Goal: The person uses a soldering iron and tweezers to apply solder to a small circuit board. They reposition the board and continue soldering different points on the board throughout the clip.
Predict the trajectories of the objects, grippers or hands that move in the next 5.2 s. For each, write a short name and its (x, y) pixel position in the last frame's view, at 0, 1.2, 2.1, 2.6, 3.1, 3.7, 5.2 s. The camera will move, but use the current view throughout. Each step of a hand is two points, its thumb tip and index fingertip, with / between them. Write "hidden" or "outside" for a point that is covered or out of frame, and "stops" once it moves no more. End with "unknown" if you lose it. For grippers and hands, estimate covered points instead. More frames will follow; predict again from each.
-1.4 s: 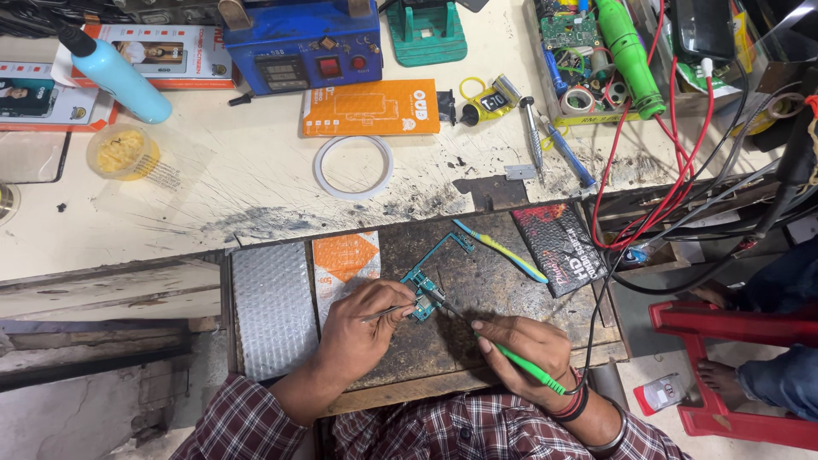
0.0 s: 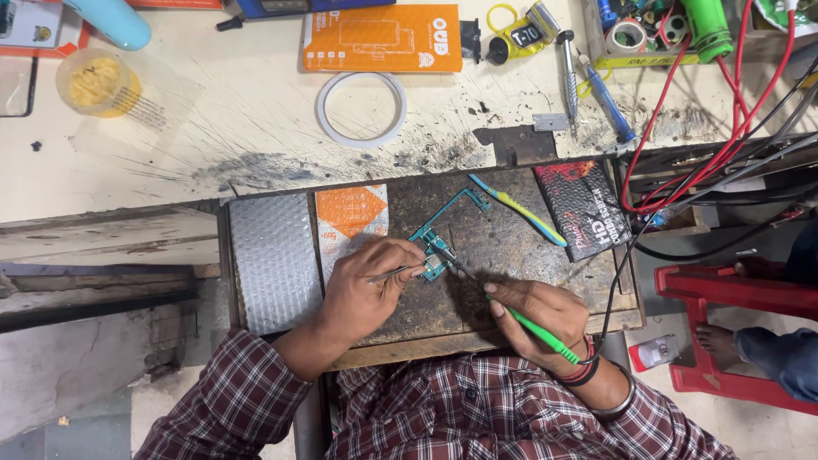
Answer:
green soldering iron: (521, 319) (522, 313) (518, 307) (516, 302) (514, 298) (510, 299) (523, 315)
metal tweezers: (394, 272) (393, 267) (393, 259) (391, 255) (389, 252) (388, 251) (391, 267)
left hand: (417, 270)/(412, 265) (418, 266)/(413, 259) (416, 261)/(410, 252) (415, 256)/(411, 247) (412, 254)/(409, 246) (403, 252)/(408, 243) (416, 268)/(412, 258)
right hand: (498, 299)/(495, 286) (497, 294)/(494, 281) (493, 288)/(489, 276) (491, 285)/(489, 271) (490, 284)/(488, 271) (490, 284)/(486, 273) (498, 297)/(495, 283)

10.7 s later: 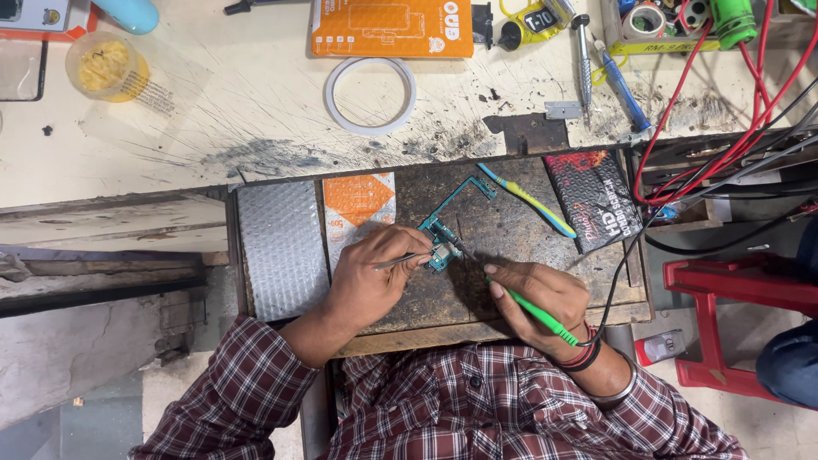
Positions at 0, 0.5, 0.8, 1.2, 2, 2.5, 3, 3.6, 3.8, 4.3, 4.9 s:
green soldering iron: (521, 300) (524, 299) (523, 298) (539, 302) (531, 308) stops
right hand: (497, 280)/(494, 269) (498, 279)/(495, 268) (499, 279)/(496, 269) (517, 281)/(516, 273) (509, 287)/(508, 277) stops

